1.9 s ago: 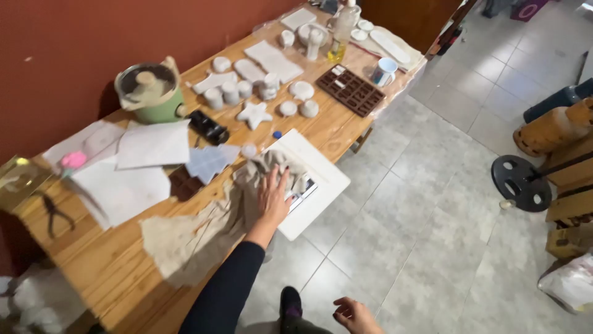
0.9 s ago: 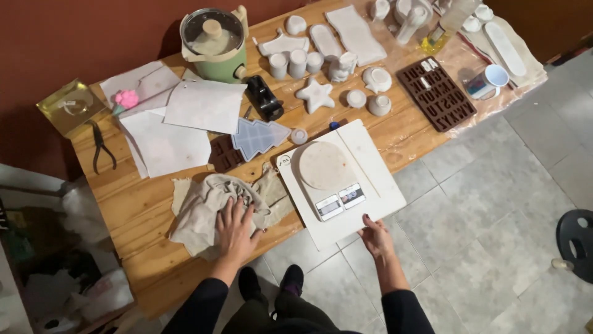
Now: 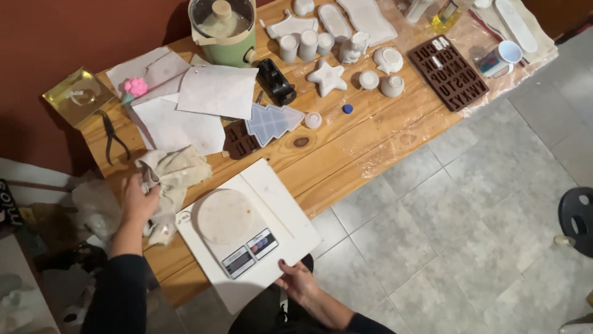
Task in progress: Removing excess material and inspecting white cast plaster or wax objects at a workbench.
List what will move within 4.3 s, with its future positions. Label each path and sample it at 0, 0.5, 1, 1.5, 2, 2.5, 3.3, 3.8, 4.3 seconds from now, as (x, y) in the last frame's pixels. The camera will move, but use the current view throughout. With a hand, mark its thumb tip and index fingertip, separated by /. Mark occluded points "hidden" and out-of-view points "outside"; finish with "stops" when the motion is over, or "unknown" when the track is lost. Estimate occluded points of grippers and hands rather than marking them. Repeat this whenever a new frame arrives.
beige cloth rag: (171, 181) (165, 186) (193, 190) stops
white cutting board: (259, 237) (241, 216) stops
white digital kitchen scale: (233, 232) (219, 227) stops
small round translucent silicone mold: (393, 86) (393, 86) (393, 86) (393, 86) (398, 87) (465, 69) (498, 69) (499, 72) (439, 100)
left hand: (156, 184)/(142, 175) (201, 208)/(179, 183) (370, 210)/(373, 204) (376, 179)/(378, 174) (384, 158)/(382, 147) (447, 74)/(447, 66) (487, 73)/(491, 62) (483, 72)/(484, 64) (413, 101)/(411, 101)
right hand: (281, 262)/(278, 258) (297, 292)/(292, 287) (413, 261)/(411, 253) (417, 143)/(422, 132) (390, 101)/(403, 79) (452, 96)/(464, 62) (476, 98)/(497, 60) (479, 99)/(499, 59) (443, 106)/(452, 81)

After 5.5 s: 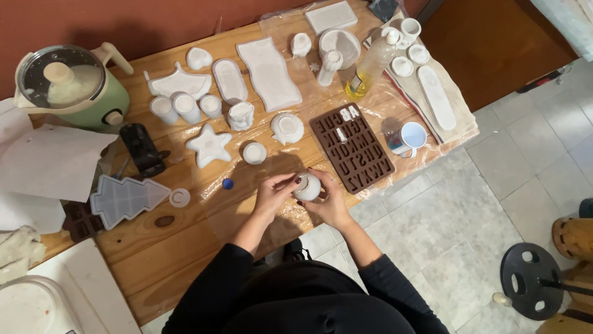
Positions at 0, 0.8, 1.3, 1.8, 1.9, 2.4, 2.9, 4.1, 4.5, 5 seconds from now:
left hand: (297, 182)/(297, 175) (289, 176)/(290, 175) (287, 173)/(288, 173) (298, 177)/(299, 174) (297, 176)/(297, 171) (301, 182)/(303, 168) (297, 180)/(298, 175) (286, 178)/(286, 178) (296, 187)/(298, 181) (290, 182)/(291, 181)
right hand: (299, 201)/(308, 170) (299, 202)/(306, 170) (304, 206)/(309, 170) (309, 204)/(315, 167) (307, 203)/(313, 165) (312, 205)/(307, 163) (297, 206)/(302, 170) (303, 206)/(304, 177) (299, 212)/(299, 178) (298, 206)/(299, 180)

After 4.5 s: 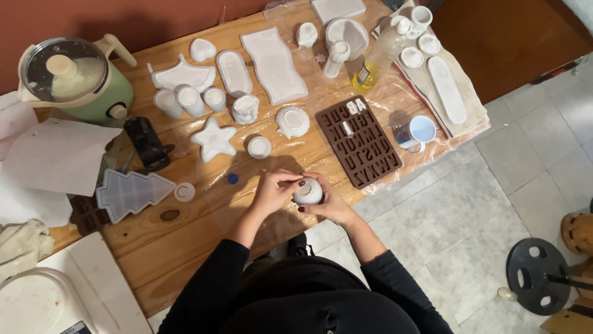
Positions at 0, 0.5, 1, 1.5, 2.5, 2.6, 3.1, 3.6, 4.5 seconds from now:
left hand: (300, 184)/(301, 178) (294, 179)/(294, 178) (292, 175)/(291, 178) (284, 177)/(288, 167) (294, 178)/(293, 178) stops
right hand: (303, 210)/(302, 175) (301, 204)/(302, 177) (301, 198)/(305, 182) (300, 197)/(306, 185) (299, 204)/(304, 176) stops

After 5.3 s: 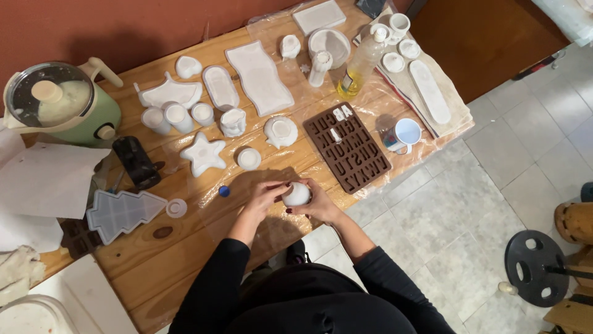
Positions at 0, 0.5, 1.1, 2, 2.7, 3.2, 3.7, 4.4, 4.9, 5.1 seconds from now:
small round translucent silicone mold: (296, 194) (296, 194) (283, 203) (300, 202) (295, 198) (319, 178) (304, 180) stops
left hand: (287, 187)/(290, 183) (284, 181)/(285, 183) (274, 188)/(275, 190) (292, 189)/(291, 196) (285, 183)/(285, 187) (307, 165)/(306, 163) (291, 164)/(289, 164) (293, 176)/(298, 167) (292, 178)/(293, 173) (291, 175)/(290, 173)
right hand: (290, 209)/(294, 183) (291, 209)/(294, 184) (309, 192)/(318, 192) (439, 126)/(439, 119) (460, 138)/(446, 143) (308, 190)/(324, 156) (295, 195)/(305, 162) (303, 197)/(302, 168) stops

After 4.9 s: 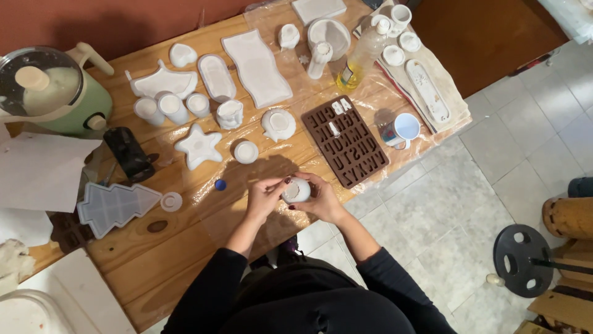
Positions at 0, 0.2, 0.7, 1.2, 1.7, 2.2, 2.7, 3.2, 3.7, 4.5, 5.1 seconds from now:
small round translucent silicone mold: (296, 190) (297, 189) (292, 193) (294, 195) (297, 189) (295, 185) (301, 189) (299, 193) (295, 184) (295, 184) (291, 177)
small textured white cast bowl: hidden hidden hidden hidden hidden (296, 189) (303, 194) (301, 195) (300, 187) (296, 185) (293, 176)
left hand: (287, 184)/(288, 179) (285, 181)/(285, 179) (286, 179)/(282, 180) (291, 180)/(284, 182) (283, 187)/(287, 177) (280, 182)/(284, 170) (284, 179)/(291, 172) (281, 186)/(293, 173) (278, 181)/(287, 169) (273, 180)/(280, 168) (274, 179)/(276, 164)
right hand: (291, 207)/(294, 173) (294, 205)/(295, 171) (294, 188)/(295, 177) (301, 185)/(302, 182) (308, 176)/(309, 172) (310, 172)/(310, 167) (312, 170)/(310, 168) (308, 170)/(304, 165) (318, 176)/(314, 173) (318, 174)/(314, 173) (313, 167)/(307, 166)

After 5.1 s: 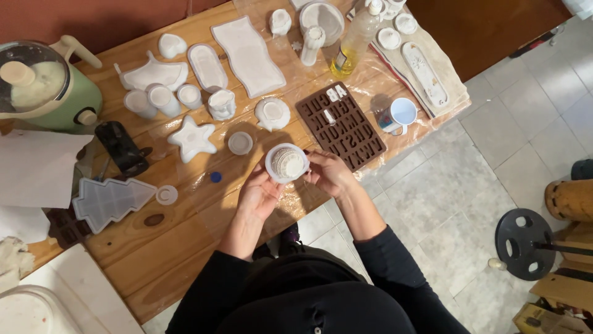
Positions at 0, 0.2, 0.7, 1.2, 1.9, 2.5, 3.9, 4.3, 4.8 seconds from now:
small round translucent silicone mold: (286, 164) (284, 162) (282, 162) (283, 164) (277, 163) (281, 166) (231, 187) (233, 204) (226, 210)
small textured white cast bowl: (288, 163) (286, 157) (284, 152) (285, 153) (293, 157) (297, 160) (327, 160) (321, 146) (323, 143)
left hand: (268, 166)/(270, 151) (267, 166)/(269, 151) (268, 164)/(269, 152) (268, 164)/(270, 154) (265, 154)/(271, 142) (284, 182)/(281, 164) (241, 196)/(222, 174) (226, 203)/(227, 194) (222, 206)/(216, 199)
right hand: (308, 153)/(302, 152) (307, 151)/(301, 149) (294, 172)/(301, 155) (303, 173)/(305, 170) (292, 169)/(290, 146) (299, 167)/(293, 148) (344, 168)/(321, 141) (346, 138)/(306, 142) (349, 134)/(306, 143)

